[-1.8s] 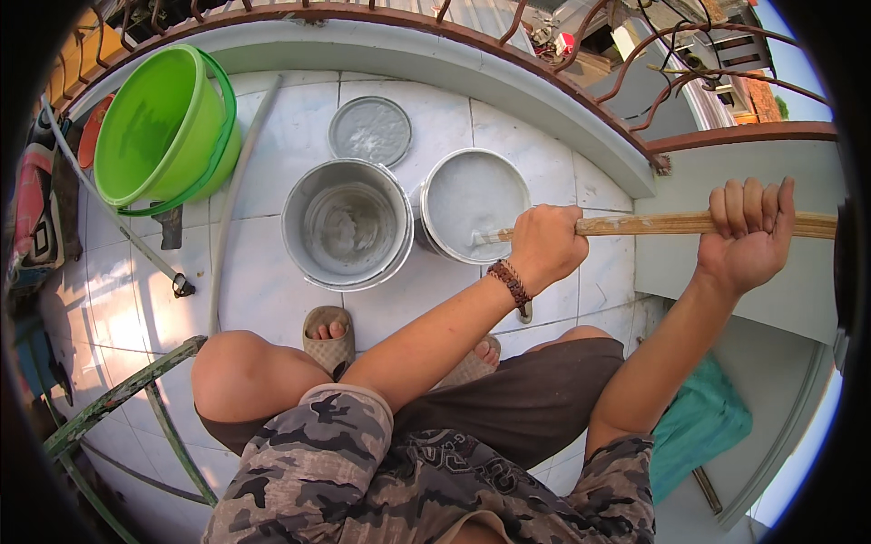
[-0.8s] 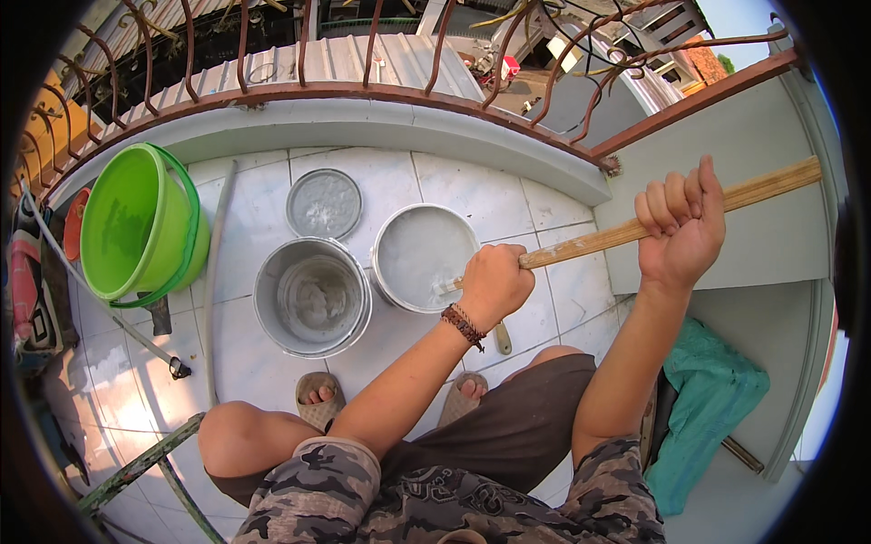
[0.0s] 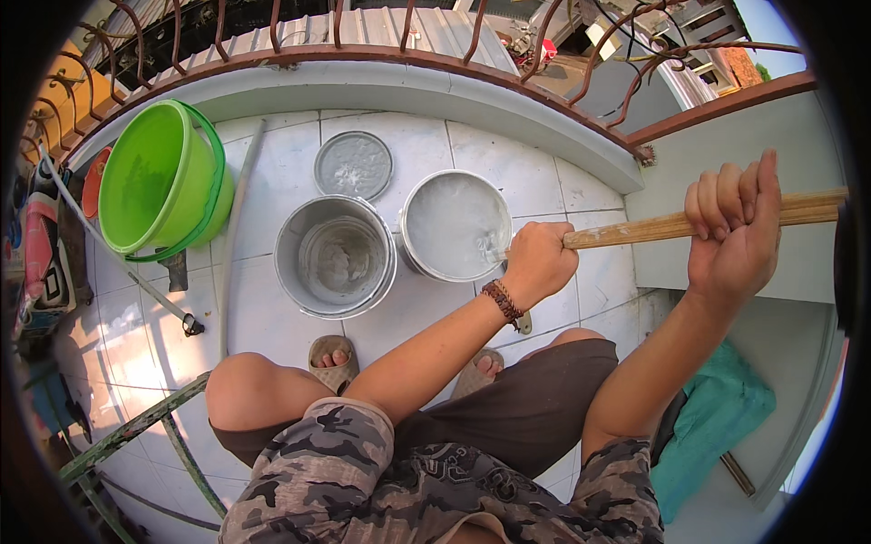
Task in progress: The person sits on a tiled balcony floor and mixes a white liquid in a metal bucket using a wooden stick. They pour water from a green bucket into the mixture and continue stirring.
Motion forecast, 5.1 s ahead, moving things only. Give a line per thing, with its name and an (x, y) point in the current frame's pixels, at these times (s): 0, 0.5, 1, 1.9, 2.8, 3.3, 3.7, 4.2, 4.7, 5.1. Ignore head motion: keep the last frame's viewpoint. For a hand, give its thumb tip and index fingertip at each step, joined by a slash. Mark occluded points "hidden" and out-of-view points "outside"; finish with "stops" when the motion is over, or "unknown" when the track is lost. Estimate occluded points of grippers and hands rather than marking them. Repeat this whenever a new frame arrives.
long wooden stirring stick: (637, 231) (628, 198) (654, 234) (642, 238) (646, 232) (635, 236) (640, 223) (627, 235) (599, 197) (624, 230)
left hand: (564, 243)/(566, 246) (542, 203)/(547, 194) (568, 249)/(573, 251) (577, 247)/(576, 252) (582, 220)/(586, 220) (569, 245)/(567, 245) (574, 212)/(576, 209) (558, 250)/(559, 251) (536, 196)/(533, 198) (561, 247)/(562, 249)
right hand: (771, 157)/(751, 215) (762, 164)/(730, 208) (769, 175)/(748, 218) (774, 177)/(757, 227) (803, 247)/(775, 285) (781, 187)/(766, 231) (803, 239)/(779, 278) (772, 161)/(757, 214) (769, 159)/(729, 220) (771, 141)/(754, 204)

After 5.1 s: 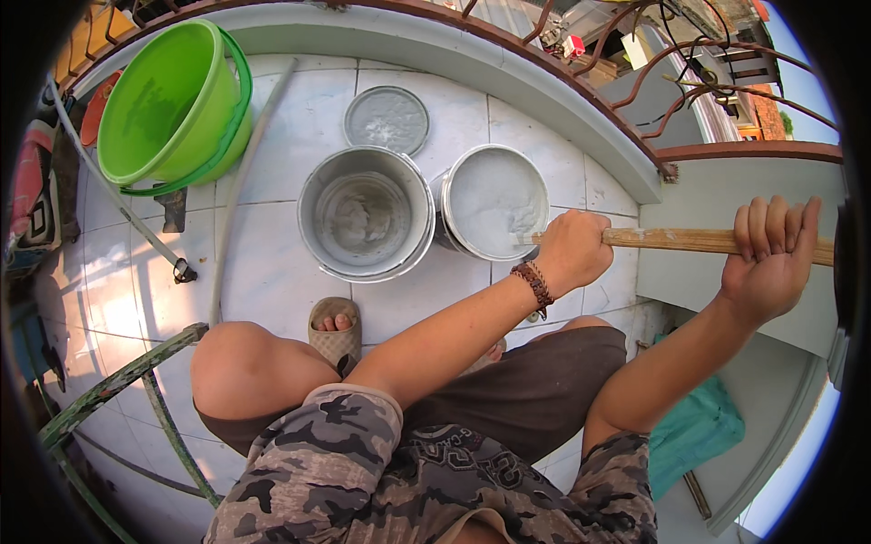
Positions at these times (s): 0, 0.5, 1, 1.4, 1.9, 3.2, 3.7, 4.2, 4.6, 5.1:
long wooden stirring stick: (670, 239) (660, 190) (677, 243) (655, 202) (675, 231) (674, 235) (675, 229) (655, 197) (675, 217) (661, 216)
left hand: (596, 241)/(596, 243) (575, 184)/(576, 182) (606, 239)/(609, 240) (573, 204)/(576, 201) (604, 220)/(608, 217) (596, 240)/(598, 241) (598, 225)/(602, 226) (574, 198)/(572, 200) (601, 210)/(607, 208) (578, 226)/(578, 230)
right hand: (810, 202)/(788, 246) (818, 213)/(779, 222) unknown

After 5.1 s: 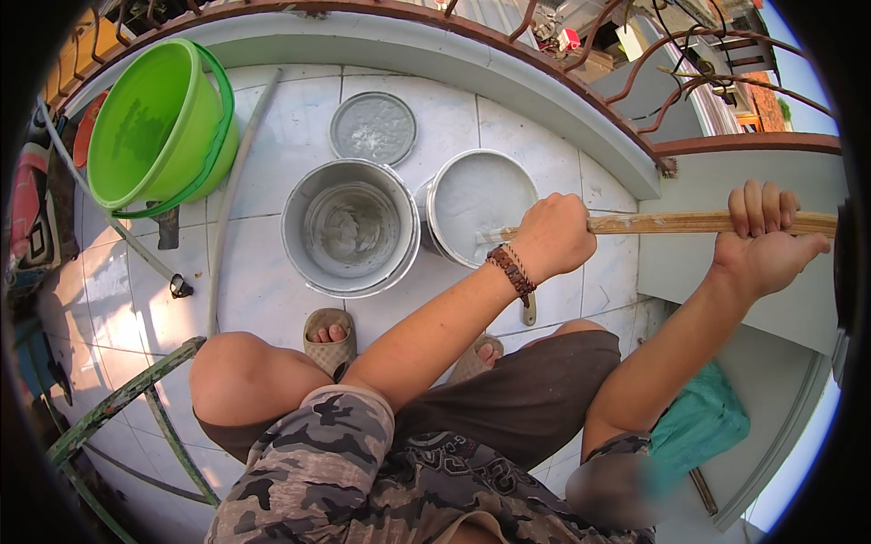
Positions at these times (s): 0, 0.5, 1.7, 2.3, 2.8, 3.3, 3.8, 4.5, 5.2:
long wooden stirring stick: (656, 223) (671, 217) (671, 231) (652, 210) (668, 227) (676, 241) (672, 219) (677, 240) (665, 226)
left hand: (569, 232)/(570, 236) (591, 204)/(597, 201) (595, 218)/(602, 217) (563, 210)/(566, 209) (587, 210)/(597, 209) (584, 245)/(585, 251) (575, 197)/(581, 197) (586, 244)/(586, 250) (582, 203)/(593, 204)
right hand: (829, 244)/(782, 214) (833, 332)/(787, 270) unknown

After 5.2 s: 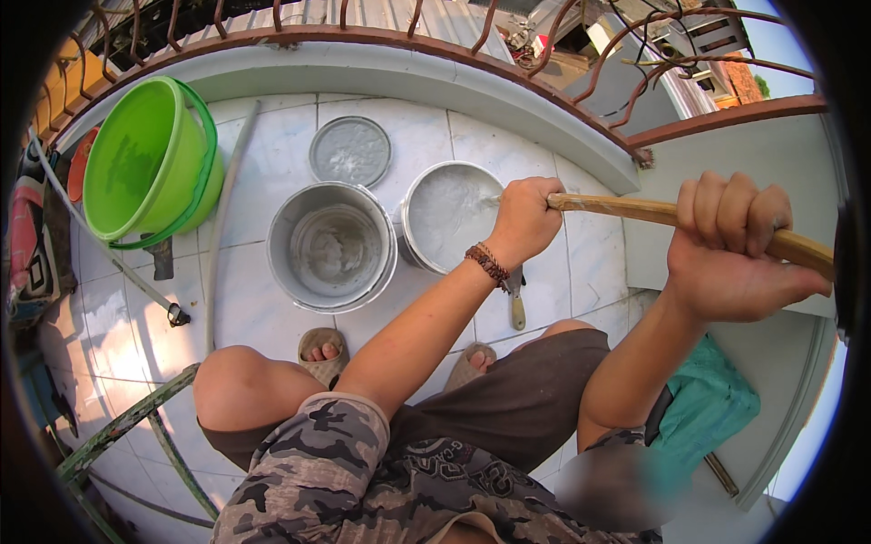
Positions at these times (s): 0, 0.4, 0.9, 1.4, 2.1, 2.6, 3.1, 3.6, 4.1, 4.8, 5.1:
long wooden stirring stick: (626, 208) (639, 219) (618, 187) (642, 216) (633, 205) (649, 232) (627, 195) (654, 226) (630, 192) (644, 219) (627, 199)
left hand: (548, 201)/(560, 201) (561, 241)/(564, 248) (527, 203)/(530, 205) (564, 213)/(570, 213) (545, 202)/(553, 196) (570, 242)/(572, 246) (535, 200)/(536, 200) (574, 235)/(580, 237) (536, 198)/(539, 199) (558, 244)/(558, 248) (530, 216)/(530, 223)
right hand: (826, 299)/(754, 241) (832, 217)/(760, 189) (797, 206)/(737, 180) (825, 285)/(757, 233) (813, 270)/(751, 221) (830, 247)/(765, 216) (800, 235)/(742, 197) (833, 256)/(768, 220) (807, 240)/(747, 196) (816, 207)/(756, 188) (803, 215)/(744, 187)

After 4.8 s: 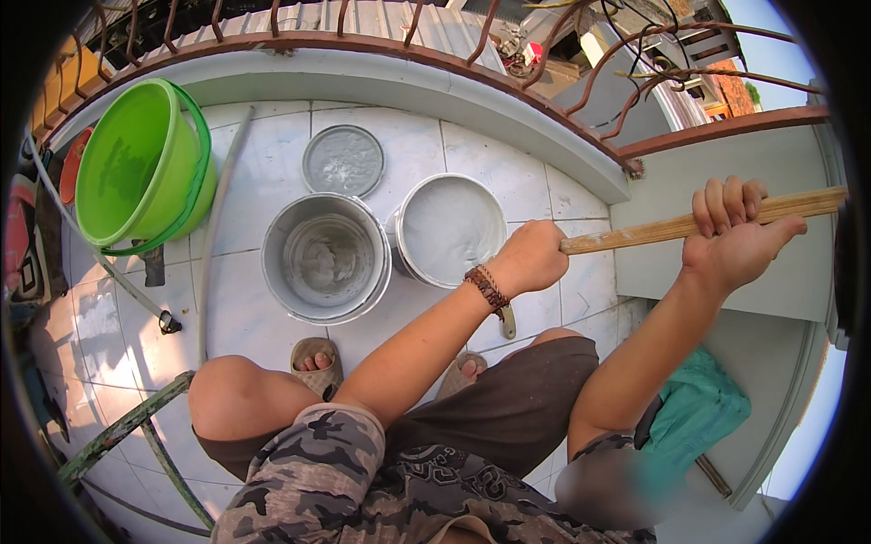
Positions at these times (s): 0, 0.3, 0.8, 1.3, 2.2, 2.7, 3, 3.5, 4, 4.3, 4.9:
long wooden stirring stick: (637, 235) (621, 216) (630, 227) (615, 214) (634, 237) (612, 201) (630, 228) (620, 214) (632, 231) (637, 235) (622, 208)
left hand: (552, 257)/(551, 261) (525, 230)/(524, 236) (550, 227)/(560, 231) (523, 238)/(520, 240) (552, 249)/(558, 250) (517, 204)/(526, 196) (555, 226)/(560, 226) (526, 232)/(530, 231) (556, 228)/(560, 227) (553, 253)/(556, 256) (541, 206)/(547, 202)
right hand: (806, 225)/(748, 207) (794, 232)/(737, 205) (812, 298)/(746, 247) (801, 209)/(738, 195) (785, 165)/(757, 236) (783, 175)/(740, 229) (783, 186)/(751, 247) (755, 146)/(735, 207) (783, 197)/(745, 248) (767, 158)/(751, 220) (776, 188)/(741, 243)

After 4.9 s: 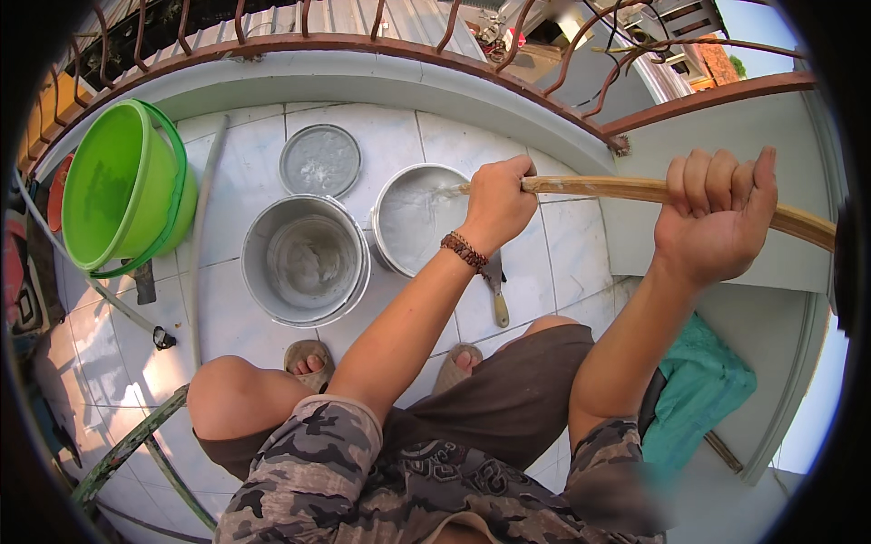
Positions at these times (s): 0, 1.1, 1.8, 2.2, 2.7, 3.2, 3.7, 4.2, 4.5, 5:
long wooden stirring stick: (608, 186) (622, 210) (619, 196) (623, 213) (647, 222) (633, 225) (612, 257) (651, 250) (635, 232) (626, 179)
left hand: (525, 191)/(531, 186) (543, 218)/(553, 213) (536, 192)/(538, 187) (541, 231)/(545, 226) (572, 204)/(577, 198) (554, 240)/(554, 236) (635, 271)/(635, 262) (600, 231)/(603, 225) (555, 234)/(557, 232) (531, 185)/(532, 185)
right hand: (773, 156)/(739, 218) (773, 140)/(755, 214) (774, 161)/(750, 225) (747, 148)/(743, 197) (811, 248)/(784, 287) (753, 162)/(745, 209) (813, 295)/(796, 325) (811, 322)/(791, 341) (769, 185)/(756, 231) (780, 156)/(751, 173)

